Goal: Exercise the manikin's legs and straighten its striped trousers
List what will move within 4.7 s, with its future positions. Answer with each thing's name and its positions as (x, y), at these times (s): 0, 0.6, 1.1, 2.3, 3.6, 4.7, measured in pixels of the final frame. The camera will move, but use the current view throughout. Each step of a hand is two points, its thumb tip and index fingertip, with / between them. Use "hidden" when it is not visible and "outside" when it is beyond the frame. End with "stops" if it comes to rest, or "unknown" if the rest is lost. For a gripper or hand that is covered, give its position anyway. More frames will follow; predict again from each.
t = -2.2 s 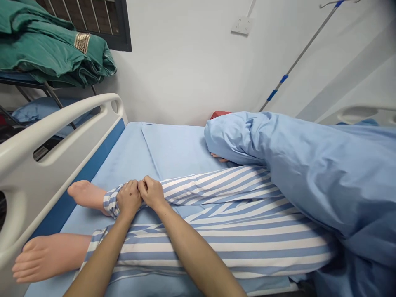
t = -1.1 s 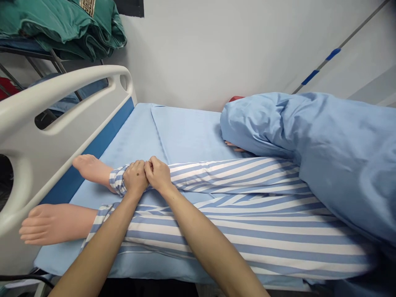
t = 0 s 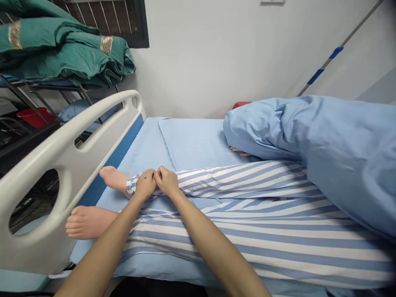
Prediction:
left hand: (155, 175)/(156, 178) (114, 168)/(118, 165) (157, 169)/(157, 178) (211, 156)/(211, 166) (208, 157)/(207, 167) (187, 159)/(186, 168)
right hand: (156, 172)/(158, 176) (154, 177)/(157, 178) (159, 165)/(159, 173) (218, 157)/(217, 167) (273, 156)/(264, 163) (197, 160)/(196, 170)

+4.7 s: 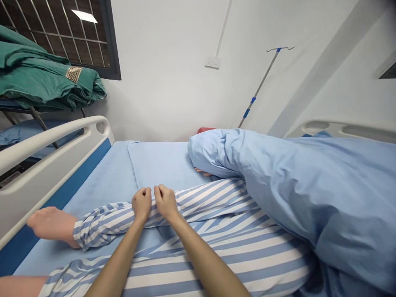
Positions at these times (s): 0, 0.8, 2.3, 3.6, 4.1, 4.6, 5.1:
left hand: (149, 187)/(147, 197) (194, 179)/(193, 188) (112, 201)/(112, 209) (170, 186)/(168, 197) (194, 179)/(194, 189) (199, 189)/(199, 194) (127, 250)/(114, 265)
right hand: (157, 188)/(157, 198) (203, 176)/(202, 185) (107, 199)/(109, 210) (179, 183)/(181, 193) (201, 176)/(200, 186) (217, 178)/(215, 185) (214, 180)/(211, 183)

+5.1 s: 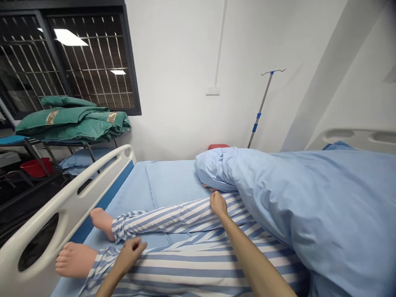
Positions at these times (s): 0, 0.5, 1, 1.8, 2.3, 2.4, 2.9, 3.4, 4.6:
manikin leg in striped trousers: (176, 268) (172, 270) (172, 271) (163, 268) (165, 268) (168, 269) (175, 270) (173, 270) (166, 273)
left hand: (145, 239)/(137, 248) (125, 239)/(129, 244) (128, 239)/(132, 246) (175, 238)/(174, 251) (207, 239)/(206, 254) (212, 240)/(211, 255) (233, 243)/(233, 258) (192, 240)/(191, 258) (120, 238)/(118, 252)
right hand: (213, 194)/(211, 197) (127, 238)/(127, 252) (141, 232)/(141, 247) (184, 237)/(184, 254) (218, 244)/(217, 258) (224, 245)/(222, 259) (257, 244)/(253, 257) (257, 244)/(253, 255) (123, 245)/(122, 260)

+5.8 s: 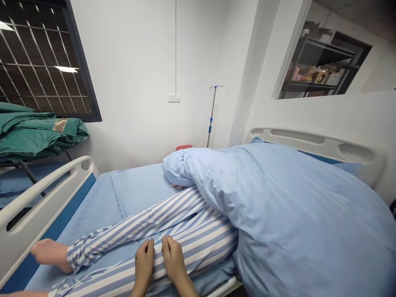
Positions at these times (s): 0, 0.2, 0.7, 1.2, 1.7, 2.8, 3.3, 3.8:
manikin leg in striped trousers: (136, 271) (143, 270) (143, 274) (143, 280) (130, 285) (119, 283) (130, 276) (137, 275)
left hand: (155, 238)/(153, 252) (169, 236)/(168, 248) (187, 232)/(190, 241) (132, 252)/(129, 265) (90, 273)/(91, 282) (111, 251)/(111, 266) (144, 243)/(144, 256) (173, 236)/(174, 249)
right hand: (163, 239)/(161, 252) (176, 234)/(175, 246) (206, 223)/(205, 235) (203, 228)/(204, 238) (187, 228)/(188, 237) (120, 247)/(120, 263) (155, 239)/(154, 252) (181, 232)/(181, 245)

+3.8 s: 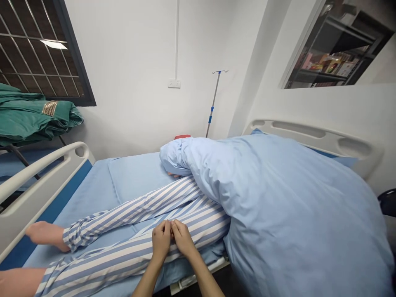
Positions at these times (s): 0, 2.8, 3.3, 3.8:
manikin leg in striped trousers: (133, 211) (132, 200) (152, 162) (131, 195)
manikin leg in striped trousers: (130, 257) (120, 264) stops
left hand: (167, 222)/(167, 234) (56, 204)/(31, 211) (108, 101)/(64, 60) (60, 188)/(25, 197)
right hand: (175, 218)/(174, 230) (57, 208)/(60, 201) (107, 103)/(105, 98) (60, 203)/(68, 188)

